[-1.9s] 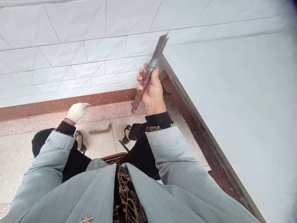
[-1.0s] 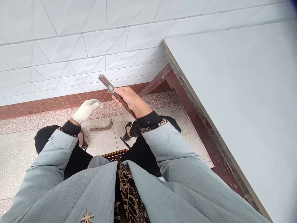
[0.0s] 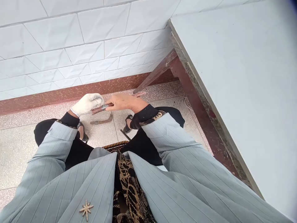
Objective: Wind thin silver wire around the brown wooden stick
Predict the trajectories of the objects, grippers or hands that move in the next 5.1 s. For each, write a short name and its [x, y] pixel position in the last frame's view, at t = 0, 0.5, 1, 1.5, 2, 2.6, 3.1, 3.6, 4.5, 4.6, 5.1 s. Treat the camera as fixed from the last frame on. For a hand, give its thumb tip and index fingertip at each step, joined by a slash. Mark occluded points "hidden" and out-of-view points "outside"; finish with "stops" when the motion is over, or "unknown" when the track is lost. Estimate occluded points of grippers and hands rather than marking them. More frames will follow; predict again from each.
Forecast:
brown wooden stick: [117, 103] [118, 92] [125, 105] [123, 87] [120, 111] [126, 86] [115, 111] [121, 85] [126, 77] [125, 79] [124, 109]
coil of thin silver wire: [98, 102] [103, 98] [102, 106] [102, 103] [101, 104] [105, 107] [96, 98] [107, 106] [104, 104] [105, 106] [99, 103]
left hand: [100, 102]/[101, 104] [105, 101]/[107, 103] [103, 107]/[103, 110] [103, 104]/[105, 106] [101, 105]/[103, 107] [105, 108]/[105, 112] [96, 99]/[99, 101] [107, 107]/[108, 110] [108, 104]/[107, 107] [108, 107]/[107, 110] [99, 104]/[101, 106]
right hand: [106, 110]/[113, 109] [109, 92]/[114, 95] [113, 113]/[119, 112] [116, 87]/[123, 92] [112, 116]/[120, 116] [116, 86]/[122, 90] [110, 116]/[117, 116] [112, 83]/[118, 90] [119, 71]/[123, 81] [117, 75]/[122, 83] [115, 115]/[121, 116]

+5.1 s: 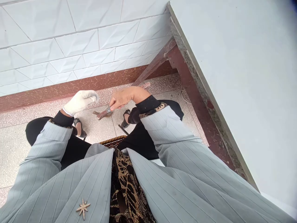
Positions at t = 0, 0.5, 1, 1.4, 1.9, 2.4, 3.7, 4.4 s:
brown wooden stick: [121, 103] [113, 84] [120, 97] [114, 103] [122, 90] [120, 99] [117, 93] [110, 98]
coil of thin silver wire: [94, 98] [100, 100] [94, 96] [94, 96] [102, 103] [94, 97] [95, 99] [98, 102]
left hand: [94, 99]/[97, 101] [102, 100]/[103, 103] [96, 97]/[98, 99] [96, 97]/[97, 99] [103, 104]/[104, 108] [96, 97]/[97, 100] [98, 100]/[98, 103] [102, 101]/[101, 104]
right hand: [111, 110]/[118, 111] [103, 81]/[110, 88] [111, 101]/[117, 103] [106, 109]/[115, 108] [109, 90]/[115, 92] [108, 104]/[116, 106] [106, 95]/[114, 98] [103, 102]/[111, 104]

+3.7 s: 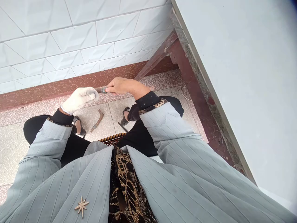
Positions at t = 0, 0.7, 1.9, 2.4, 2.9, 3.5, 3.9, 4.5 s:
brown wooden stick: [116, 90] [109, 95] [112, 93] [121, 86] [114, 102] [115, 81] [121, 96] [111, 75]
coil of thin silver wire: [94, 96] [97, 99] [95, 95] [98, 97] [95, 94] [101, 101] [96, 98] [99, 97]
left hand: [96, 97]/[96, 100] [101, 98]/[100, 101] [98, 96]/[98, 98] [98, 99]/[100, 101] [96, 96]/[97, 98] [103, 103]/[103, 107] [97, 99]/[98, 102] [101, 98]/[102, 101]
right hand: [105, 92]/[114, 95] [102, 99]/[110, 100] [102, 99]/[113, 99] [108, 88]/[113, 91] [105, 111]/[115, 109] [102, 80]/[110, 85] [108, 104]/[117, 103] [102, 70]/[108, 79]

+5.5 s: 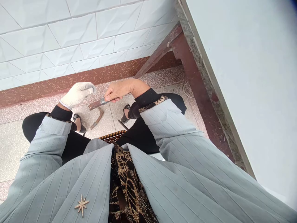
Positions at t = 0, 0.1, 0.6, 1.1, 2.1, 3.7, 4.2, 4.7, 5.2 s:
brown wooden stick: [114, 97] [112, 100] [115, 79] [121, 96] [112, 81] [118, 87] [113, 92] [119, 84] [114, 90]
coil of thin silver wire: [92, 90] [93, 91] [102, 100] [97, 98] [99, 96] [97, 98] [96, 93] [101, 100] [96, 93]
left hand: [92, 91]/[95, 93] [94, 92]/[96, 94] [104, 101]/[103, 104] [97, 98]/[99, 101] [101, 97]/[101, 100] [98, 99]/[98, 103] [99, 94]/[100, 97] [103, 101]/[103, 105] [99, 94]/[99, 97]
right hand: [105, 102]/[114, 102] [104, 104]/[113, 104] [104, 76]/[109, 83] [108, 102]/[116, 104] [103, 80]/[108, 85] [107, 92]/[110, 93] [104, 98]/[109, 99] [106, 85]/[109, 87] [105, 96]/[111, 97]

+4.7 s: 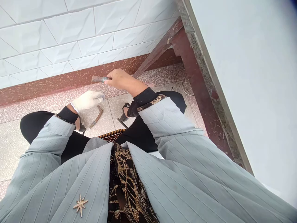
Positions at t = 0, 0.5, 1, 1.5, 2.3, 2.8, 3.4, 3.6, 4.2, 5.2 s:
brown wooden stick: [118, 82] [113, 88] [118, 81] [123, 92] [120, 83] [114, 90] [124, 82] [124, 86] [113, 88] [114, 84]
coil of thin silver wire: [100, 98] [95, 92] [101, 98] [100, 98] [101, 98] [96, 91] [101, 99] [98, 97] [95, 94] [95, 92]
left hand: [102, 100]/[102, 103] [98, 92]/[98, 95] [103, 99]/[102, 103] [101, 100]/[101, 103] [103, 99]/[102, 103] [100, 93]/[100, 95] [102, 99]/[101, 103] [100, 98]/[99, 102] [99, 94]/[99, 95] [99, 91]/[100, 95]
right hand: [105, 83]/[108, 85] [104, 94]/[110, 95] [104, 83]/[108, 86] [110, 101]/[115, 102] [105, 85]/[109, 87] [105, 96]/[112, 97] [110, 85]/[113, 88] [110, 92]/[113, 94] [105, 90]/[109, 93] [106, 87]/[110, 91]

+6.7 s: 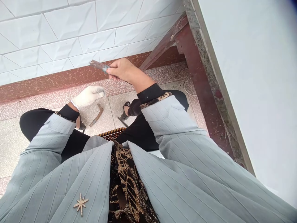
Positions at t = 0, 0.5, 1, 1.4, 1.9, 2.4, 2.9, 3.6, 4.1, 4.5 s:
brown wooden stick: [113, 72] [122, 90] [117, 67] [129, 81] [111, 74] [108, 77] [112, 74] [109, 69] [116, 69] [125, 87]
coil of thin silver wire: [102, 94] [98, 92] [99, 91] [101, 96] [97, 86] [91, 84] [85, 83] [82, 74] [97, 85] [96, 95]
left hand: [103, 95]/[103, 99] [101, 93]/[101, 96] [101, 92]/[101, 96] [105, 97]/[102, 101] [93, 77]/[100, 81] [94, 84]/[93, 83] [86, 83]/[87, 70] [89, 83]/[91, 71] [97, 85]/[101, 88] [97, 94]/[99, 97]
right hand: [105, 72]/[109, 79] [110, 99]/[115, 100] [105, 66]/[113, 74] [111, 91]/[114, 93] [106, 66]/[104, 76] [97, 64]/[98, 74] [103, 57]/[101, 67] [99, 50]/[97, 62] [101, 51]/[105, 63] [111, 95]/[116, 96]

